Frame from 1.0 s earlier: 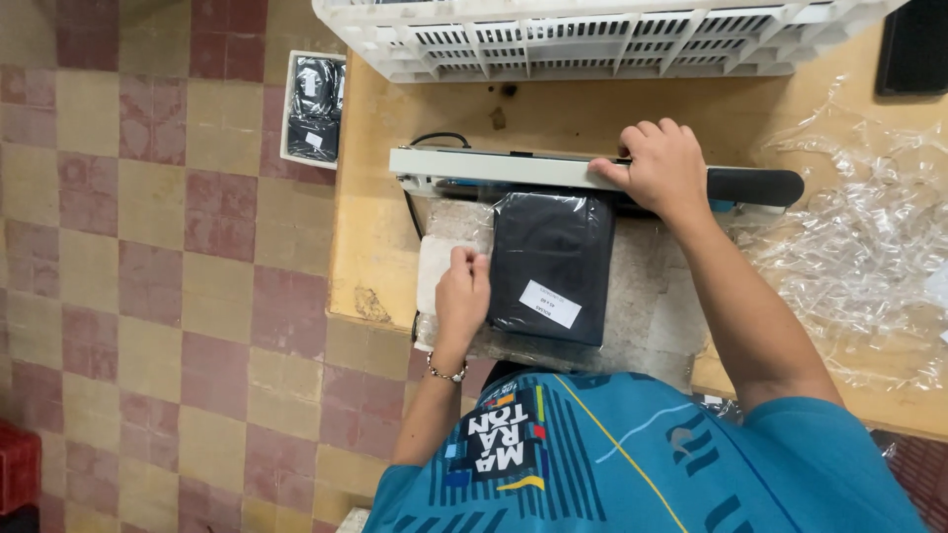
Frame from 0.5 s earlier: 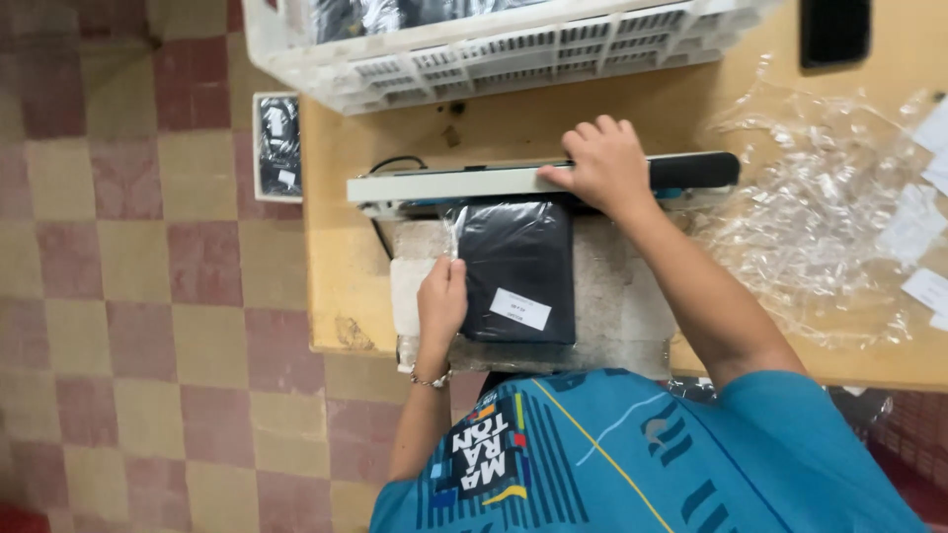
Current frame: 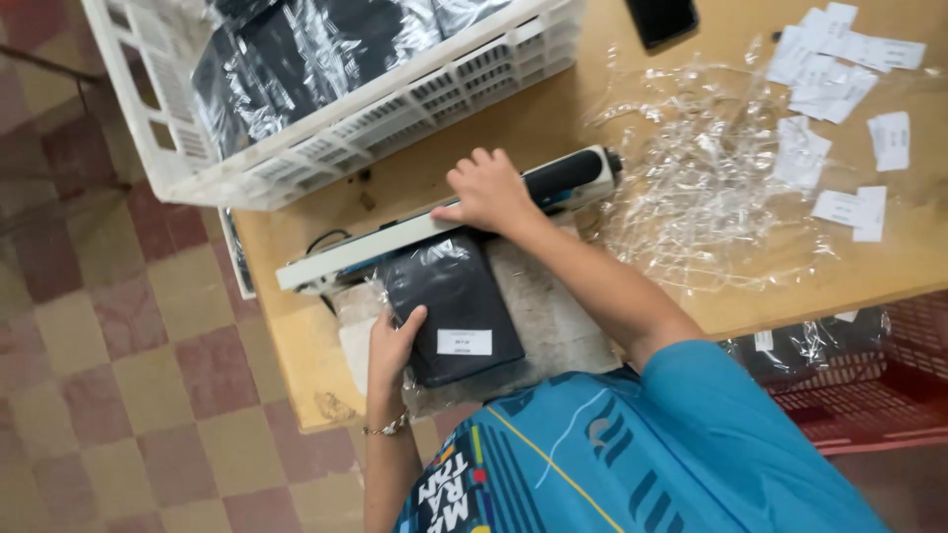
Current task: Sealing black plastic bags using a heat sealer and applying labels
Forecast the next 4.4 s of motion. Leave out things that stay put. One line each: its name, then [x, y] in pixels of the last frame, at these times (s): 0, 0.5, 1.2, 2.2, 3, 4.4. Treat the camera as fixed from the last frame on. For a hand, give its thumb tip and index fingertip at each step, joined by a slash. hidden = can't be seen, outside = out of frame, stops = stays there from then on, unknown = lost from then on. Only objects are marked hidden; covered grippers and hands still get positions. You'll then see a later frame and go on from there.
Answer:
plastic-wrapped black bag pack with white label: [450, 311] [448, 307] [440, 306] [444, 309] [419, 322] [680, 445]
white heat sealer lever with black grip: [441, 222] [443, 217] [441, 216] [442, 220] [450, 210] [462, 251]
left hand: [429, 304]/[416, 302] [419, 302]/[416, 296] [408, 296]/[409, 295] [403, 297]/[403, 298] [379, 321]/[373, 315] [584, 380]/[584, 382]
right hand: [430, 212]/[462, 185] [425, 208]/[453, 180] [419, 211]/[448, 185] [425, 214]/[455, 187] [430, 206]/[460, 181] [712, 483]/[712, 468]

